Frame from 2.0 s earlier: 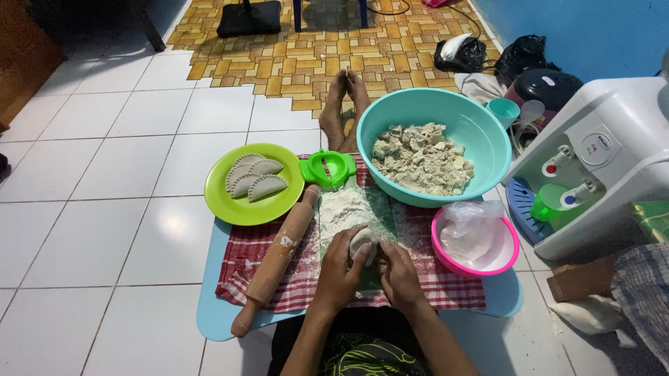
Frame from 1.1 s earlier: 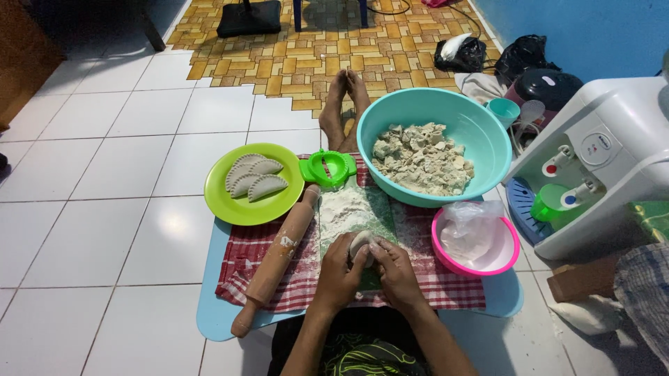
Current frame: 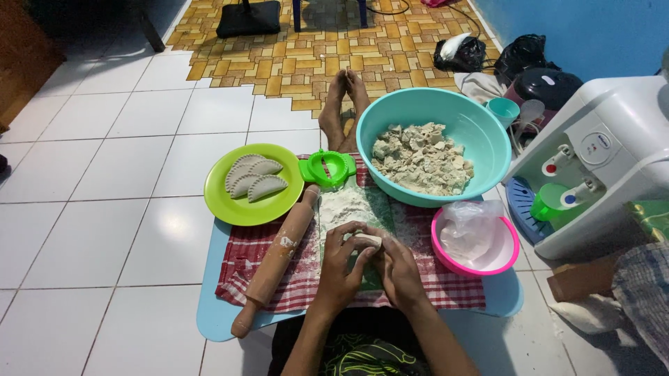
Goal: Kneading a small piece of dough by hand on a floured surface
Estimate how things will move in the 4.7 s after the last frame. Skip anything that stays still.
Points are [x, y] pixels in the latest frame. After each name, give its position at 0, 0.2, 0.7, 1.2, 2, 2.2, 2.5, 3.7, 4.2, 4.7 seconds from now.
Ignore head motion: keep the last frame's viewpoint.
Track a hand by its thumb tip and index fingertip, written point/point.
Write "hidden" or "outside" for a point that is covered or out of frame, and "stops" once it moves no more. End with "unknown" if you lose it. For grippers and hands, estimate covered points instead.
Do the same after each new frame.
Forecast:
left hand: [372, 253]/[373, 246] [372, 252]/[368, 229] [374, 254]/[369, 228] [370, 252]/[370, 242] [366, 246]/[374, 239] [375, 251]/[372, 239] [370, 249]/[367, 246] [344, 242]/[372, 244] [358, 249]/[364, 240] [361, 251]/[367, 242]
right hand: [385, 238]/[364, 228] [380, 241]/[367, 227] [374, 246]/[364, 242] [383, 242]/[362, 237] [377, 243]/[372, 219] [385, 236]/[373, 216] [383, 238]/[369, 221] [373, 241]/[367, 233] [380, 241]/[363, 235] [366, 254]/[365, 224]

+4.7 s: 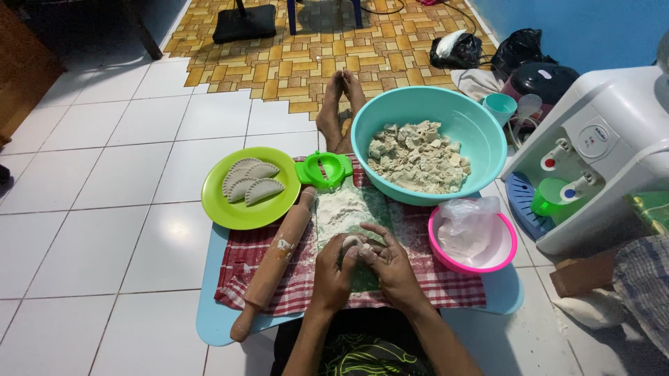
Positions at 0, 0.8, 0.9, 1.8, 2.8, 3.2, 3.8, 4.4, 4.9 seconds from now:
small piece of pale dough: [353, 245] [368, 248] [366, 248] [367, 248] [370, 244] [363, 246] [362, 245] [365, 245] [358, 245]
left hand: [356, 251]/[363, 242] [369, 261]/[372, 238] [371, 261]/[371, 235] [371, 257]/[370, 238] [370, 256]/[373, 236] [362, 253]/[361, 236] [356, 247]/[360, 235] [372, 256]/[367, 236] [358, 256]/[361, 236]
right hand: [362, 254]/[361, 225] [368, 247]/[367, 222] [369, 246]/[367, 223] [376, 244]/[359, 227] [371, 244]/[359, 229] [372, 246]/[358, 233] [364, 252]/[356, 238] [375, 246]/[362, 243] [375, 243]/[363, 246]

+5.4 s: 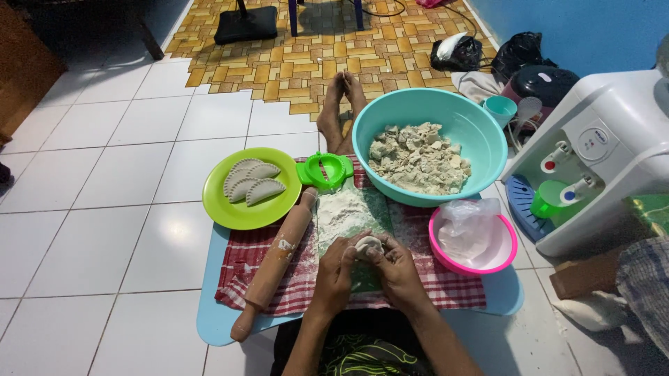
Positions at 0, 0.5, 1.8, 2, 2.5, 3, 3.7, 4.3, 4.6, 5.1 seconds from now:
left hand: [355, 249]/[371, 234] [353, 259]/[355, 242] [364, 258]/[363, 242] [360, 257]/[361, 243] [362, 262]/[364, 224] [362, 252]/[372, 234] [370, 259]/[369, 234] [359, 251]/[365, 237] [367, 256]/[373, 238] [375, 263]/[371, 239]
right hand: [369, 252]/[362, 242] [378, 245]/[357, 242] [385, 241]/[369, 243] [380, 241]/[365, 244] [367, 251]/[360, 241] [384, 248]/[372, 235] [385, 247]/[365, 237] [365, 258]/[356, 252] [363, 260]/[358, 261] [382, 251]/[362, 248]

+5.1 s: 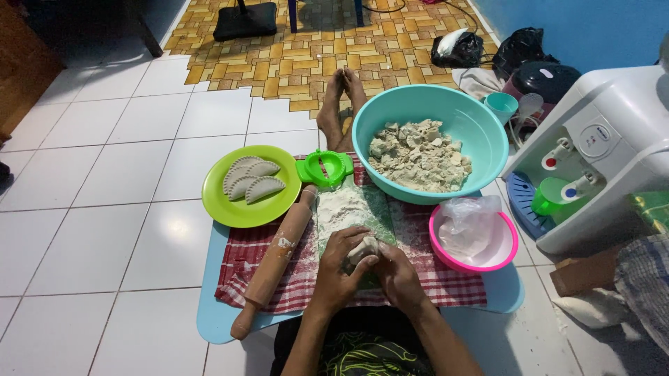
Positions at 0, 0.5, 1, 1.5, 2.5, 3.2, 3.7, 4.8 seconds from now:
left hand: [376, 260]/[371, 236] [378, 266]/[375, 249] [374, 268]/[375, 234] [369, 254]/[373, 239] [353, 245]/[360, 236] [357, 253]/[364, 244] [365, 266]/[375, 242] [358, 252]/[377, 239]
right hand: [382, 248]/[363, 245] [382, 239]/[362, 224] [371, 248]/[359, 225] [371, 254]/[359, 226] [360, 258]/[352, 227] [370, 256]/[354, 234] [364, 258]/[358, 236] [380, 241]/[359, 234]

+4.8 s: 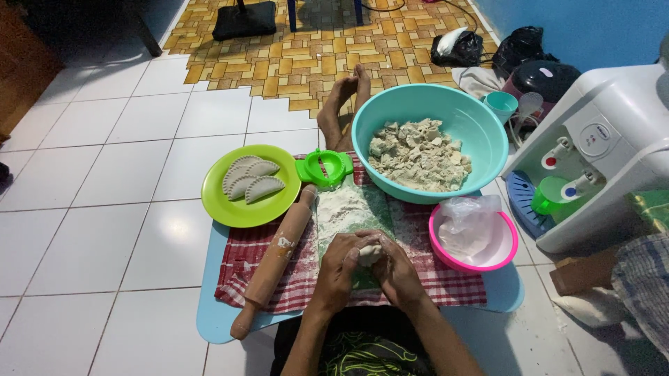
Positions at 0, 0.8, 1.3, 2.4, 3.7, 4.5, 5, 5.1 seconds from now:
small piece of pale dough: [369, 254] [361, 249] [366, 248] [361, 248] [357, 246] [359, 245] [369, 252] [370, 254]
left hand: [358, 252]/[377, 239] [365, 251]/[368, 241] [381, 270]/[372, 229] [360, 252]/[366, 242] [352, 243]/[358, 237] [353, 256]/[363, 234] [365, 265]/[380, 241] [361, 264]/[378, 241]
right hand: [381, 240]/[360, 233] [368, 263]/[357, 244] [384, 243]/[369, 234] [368, 248]/[353, 232] [360, 260]/[356, 234] [365, 253]/[354, 234] [370, 254]/[361, 250] [368, 255]/[364, 253]

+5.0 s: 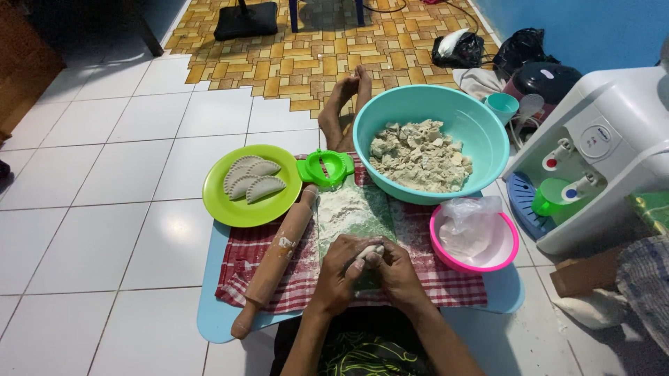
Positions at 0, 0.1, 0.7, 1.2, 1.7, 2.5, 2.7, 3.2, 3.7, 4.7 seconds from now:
left hand: [366, 265]/[380, 241] [362, 264]/[379, 241] [376, 266]/[382, 239] [370, 264]/[374, 238] [366, 252]/[373, 236] [362, 252]/[372, 236] [364, 255]/[374, 236] [368, 259]/[378, 234] [364, 255]/[365, 241] [354, 245]/[365, 239]
right hand: [370, 254]/[362, 250] [369, 255]/[364, 253] [389, 242]/[375, 239] [376, 244]/[360, 241] [379, 246]/[359, 231] [367, 256]/[357, 235] [365, 258]/[359, 241] [381, 253]/[367, 243] [372, 263]/[347, 240] [363, 258]/[355, 237]

